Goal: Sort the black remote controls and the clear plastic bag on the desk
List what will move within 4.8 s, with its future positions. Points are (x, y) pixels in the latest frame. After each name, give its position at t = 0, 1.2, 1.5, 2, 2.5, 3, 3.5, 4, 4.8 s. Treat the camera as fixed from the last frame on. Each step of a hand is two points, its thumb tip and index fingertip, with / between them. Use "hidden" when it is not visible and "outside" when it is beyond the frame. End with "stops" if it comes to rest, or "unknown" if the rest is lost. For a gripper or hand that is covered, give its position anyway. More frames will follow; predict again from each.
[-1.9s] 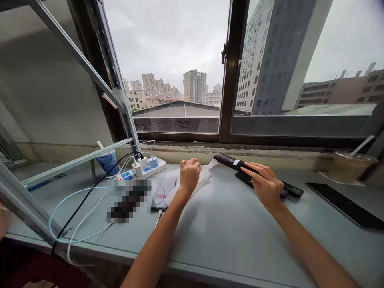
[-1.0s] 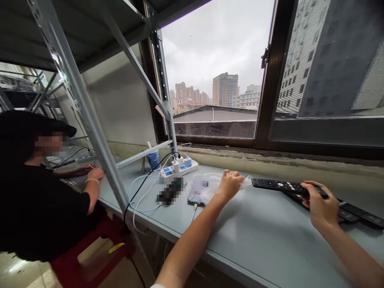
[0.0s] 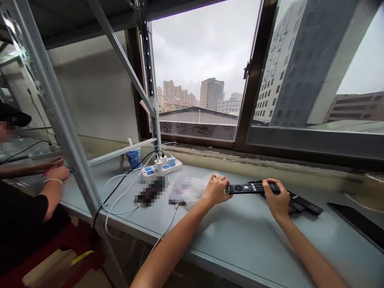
black remote control: (253, 188) (262, 181) (251, 183) (253, 180) (249, 176) (252, 174) (250, 184) (245, 188) (230, 189)
left hand: (232, 195)/(228, 188) (222, 184)/(222, 187) (226, 189)/(225, 185) (222, 181)/(219, 181) (220, 186)/(218, 187) (220, 180)/(219, 180) (225, 183)/(225, 180) (228, 191)/(227, 187) (238, 194)/(235, 183)
right hand: (265, 181)/(265, 183) (272, 181)/(272, 186) (260, 183)/(264, 184) (258, 181)/(260, 177) (255, 186)/(249, 180) (259, 182)/(258, 176) (263, 181)/(264, 181) (251, 181)/(256, 183) (239, 189)/(239, 178)

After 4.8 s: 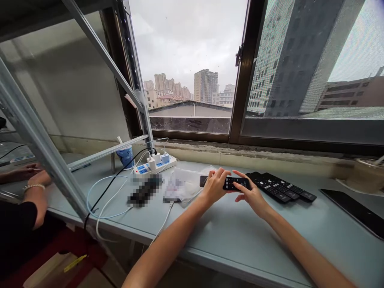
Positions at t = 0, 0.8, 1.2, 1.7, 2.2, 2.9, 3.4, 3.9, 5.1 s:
black remote control: (225, 183) (232, 181) (233, 180) (240, 213) (229, 213) (239, 214) (224, 207) (217, 199) (220, 196)
clear plastic bag: (198, 183) (209, 181) (224, 181) (243, 213) (237, 215) (244, 215) (228, 208) (220, 199) (224, 196)
black remote control: (266, 188) (266, 188) (266, 188) (266, 188) (266, 188) (266, 188) (266, 188) (263, 187) (252, 184)
clear plastic bag: hidden hidden hidden (204, 186) (204, 186) (204, 186) (204, 186) (204, 186) (195, 183)
left hand: (234, 188)/(230, 176) (233, 190)/(225, 178) (238, 188)/(236, 171) (259, 229)/(256, 200) (269, 242)/(281, 217) (278, 239)/(285, 213) (257, 216)/(254, 217) (250, 199)/(242, 193) (209, 174)/(208, 172)
right hand: (235, 183)/(234, 171) (248, 174)/(236, 171) (251, 170)/(237, 172) (277, 220)/(257, 202) (268, 244)/(255, 215) (267, 224)/(263, 209) (278, 204)/(272, 194) (266, 192)/(263, 185) (256, 185)/(252, 183)

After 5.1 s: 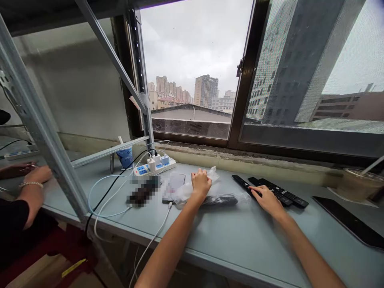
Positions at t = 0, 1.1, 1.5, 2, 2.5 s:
left hand: (208, 178)/(207, 176) (218, 185)/(216, 180) (222, 188)/(218, 181) (221, 190)/(218, 185) (213, 182)/(212, 184)

